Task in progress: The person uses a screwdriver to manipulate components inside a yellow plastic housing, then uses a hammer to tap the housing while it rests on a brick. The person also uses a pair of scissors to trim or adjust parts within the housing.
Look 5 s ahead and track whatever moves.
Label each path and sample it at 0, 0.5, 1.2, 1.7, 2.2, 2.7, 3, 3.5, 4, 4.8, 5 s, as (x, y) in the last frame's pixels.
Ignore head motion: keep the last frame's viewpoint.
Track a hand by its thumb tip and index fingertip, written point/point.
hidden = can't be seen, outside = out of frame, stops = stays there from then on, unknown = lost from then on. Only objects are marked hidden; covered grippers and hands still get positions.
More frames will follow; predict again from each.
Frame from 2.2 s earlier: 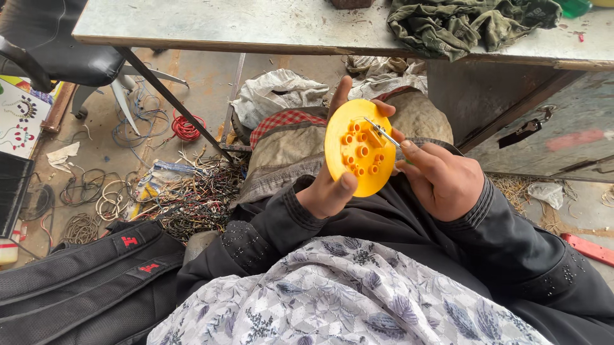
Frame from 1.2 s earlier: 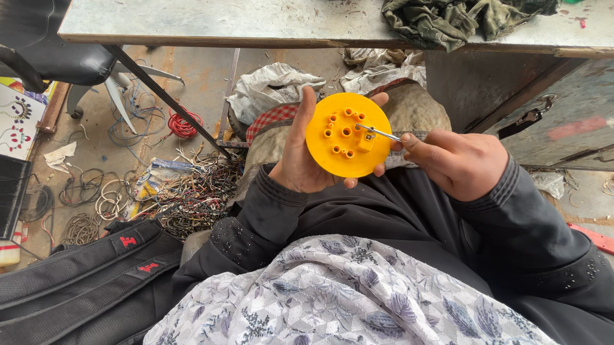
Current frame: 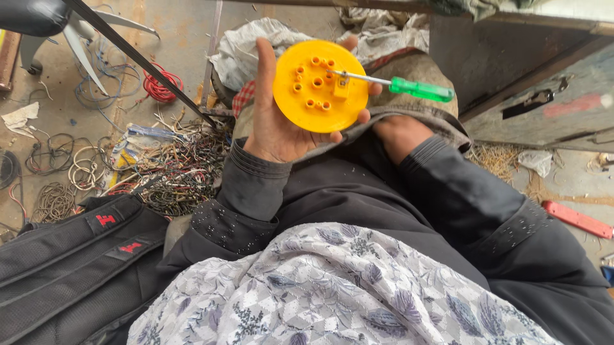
yellow round plastic housing: (320, 86) (312, 84) (250, 47) (263, 55) (309, 79) (297, 63) (284, 67) (281, 69) (294, 81) (319, 99) (328, 86)
green-handled screwdriver: (393, 84) (382, 78) (314, 7) (324, 25) (369, 74) (376, 89) (371, 98) (378, 101) (371, 110) (365, 114) (392, 106)
left hand: (256, 39)/(348, 42) (251, 39)/(339, 34) (167, 29)/outside (189, 32)/outside (243, 36)/(330, 27) (272, 79)/(273, 8) (272, 84)/(264, 5) (250, 88)/outside (269, 109)/(276, 7) (237, 48)/(319, 18) (307, 132)/(251, 8)
right hand: (384, 137)/(378, 132) (368, 150)/(369, 148) outside outside (373, 90)/(372, 61) (383, 102)/(372, 79) (378, 109)/(367, 88) (384, 113)/(372, 88) (376, 121)/(363, 99) (378, 136)/(373, 108) (390, 119)/(386, 92)

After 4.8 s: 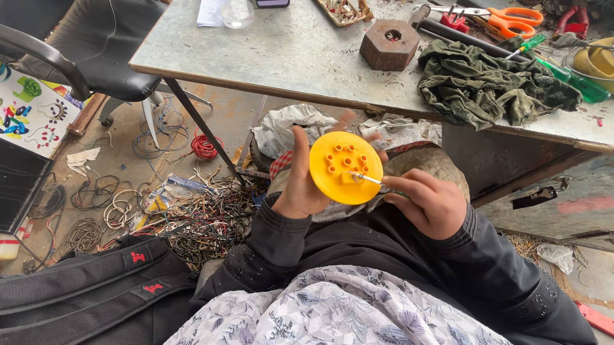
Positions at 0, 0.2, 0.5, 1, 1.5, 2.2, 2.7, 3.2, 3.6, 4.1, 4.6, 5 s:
yellow round plastic housing: (345, 168) (355, 162) (344, 167) (343, 164) (355, 170) (359, 169) (369, 177) (377, 179) (380, 157) (359, 181) (350, 170) (339, 166)
green-handled screwdriver: (381, 183) (402, 180) (395, 191) (388, 190) (375, 185) (389, 186) (388, 173) (404, 176) (425, 172) (399, 187) (385, 175) (379, 175)
left hand: (292, 127)/(352, 111) (337, 194)/(306, 103) (364, 194)/(306, 118) (365, 191)/(300, 120) (335, 160)/(366, 117) (367, 186)/(339, 117) (344, 153)/(392, 139) (323, 152)/(398, 172) (391, 211)/(350, 130) (386, 232)/(323, 139) (354, 211)/(323, 133) (289, 164)/(330, 118)
right hand: (389, 201)/(387, 180) (400, 190)/(398, 169) (388, 201)/(386, 176) (383, 203)/(385, 176) (385, 207)/(378, 181) (385, 198)/(384, 171) (401, 196)/(390, 168) (412, 196)/(406, 170) (420, 182)/(419, 159) (399, 199)/(391, 175) (389, 198)/(387, 167) (385, 200)/(381, 168)

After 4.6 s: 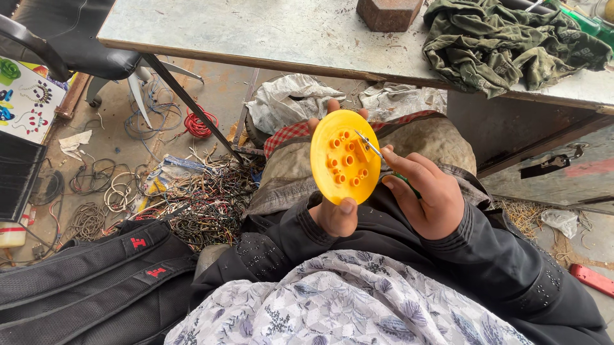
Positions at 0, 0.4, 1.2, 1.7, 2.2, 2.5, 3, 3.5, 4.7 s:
yellow round plastic housing: (345, 157) (334, 153) (343, 128) (325, 147) (336, 147) (347, 156) (352, 153) (349, 146) (367, 179)
green-handled screwdriver: (384, 159) (378, 160) (399, 165) (378, 180) (369, 175) (365, 181) (372, 175) (379, 183) (379, 181)
left hand: (351, 202)/(314, 118) (278, 155)/(322, 100) (351, 213)/(295, 103) (299, 169)/(299, 88) (282, 131)/(344, 93) (289, 114)/(373, 111) (293, 109)/(374, 110) (358, 183)/(315, 94) (328, 130)/(405, 150)
right hand: (389, 184)/(386, 151) (385, 186)/(379, 153) (400, 173)/(389, 150) (379, 196)/(368, 168) (386, 203)/(371, 170) (388, 207)/(369, 179) (392, 201)/(376, 171) (384, 201)/(374, 170) (405, 207)/(379, 175)

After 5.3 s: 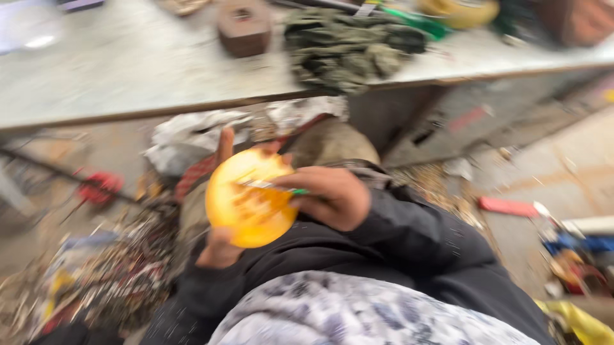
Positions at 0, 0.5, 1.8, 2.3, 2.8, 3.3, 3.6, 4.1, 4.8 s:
yellow round plastic housing: (251, 197) (238, 186) (264, 179) (257, 183) (258, 174) (260, 183) (255, 178) (247, 178) (250, 181)
green-handled screwdriver: (281, 188) (268, 175) (309, 179) (307, 180) (307, 168) (300, 175) (307, 176) (298, 183) (288, 186)
left hand: (230, 230)/(231, 134) (161, 213)/(221, 149) (297, 205)/(277, 168) (279, 196)/(223, 152) (278, 190)/(233, 139) (272, 206)/(260, 152) (265, 197)/(268, 161) (273, 188)/(270, 166) (263, 199)/(264, 174)
right hand: (296, 207)/(277, 182) (291, 198)/(275, 170) (316, 185)/(312, 171) (313, 185)/(304, 171) (320, 184)/(295, 154) (328, 193)/(300, 167) (317, 190)/(293, 162) (306, 195)/(284, 166) (318, 206)/(288, 179)

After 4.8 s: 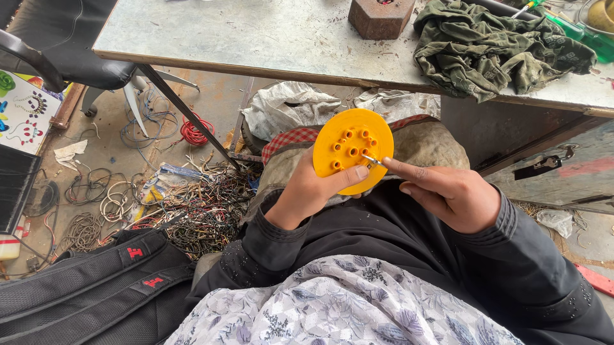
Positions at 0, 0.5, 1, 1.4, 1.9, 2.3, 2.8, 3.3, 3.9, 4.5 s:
yellow round plastic housing: (353, 151) (353, 152) (352, 144) (353, 142) (353, 152) (345, 172) (348, 172) (347, 170) (351, 167) (351, 164)
green-handled screwdriver: (386, 167) (385, 167) (388, 159) (397, 164) (396, 173) (384, 179) (386, 174) (384, 172) stops
left hand: (361, 172)/(366, 149) (363, 173)/(367, 151) (367, 165)/(362, 139) (369, 164)/(365, 136) (289, 124)/(374, 120) (295, 123)/(383, 125) (299, 127)/(385, 122) (312, 128)/(384, 124) (305, 124)/(382, 115) (313, 129)/(380, 113)

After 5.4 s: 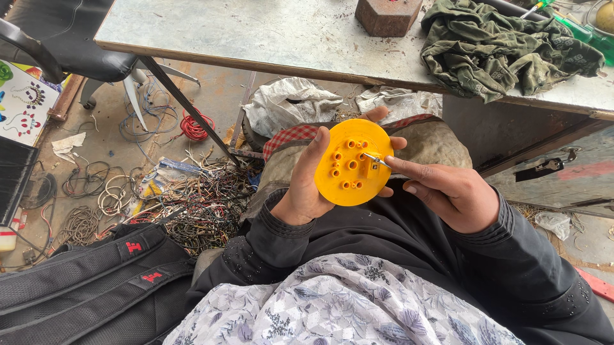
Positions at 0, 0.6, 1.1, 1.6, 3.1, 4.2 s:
yellow round plastic housing: (353, 162) (354, 159) (358, 163) (364, 179) (361, 163) (380, 149)
green-handled screwdriver: (388, 166) (394, 168) (397, 167) (387, 166) (389, 172) (409, 165)
left hand: (316, 127)/(382, 111) (318, 142)/(363, 100) (337, 181)/(353, 100) (308, 118)/(394, 122) (352, 161)/(370, 106) (368, 150)/(374, 129)
right hand: (410, 191)/(392, 160) (401, 181)/(386, 150) (403, 183)/(389, 150) (417, 191)/(391, 159) (393, 186)/(376, 155) (401, 179)/(396, 140)

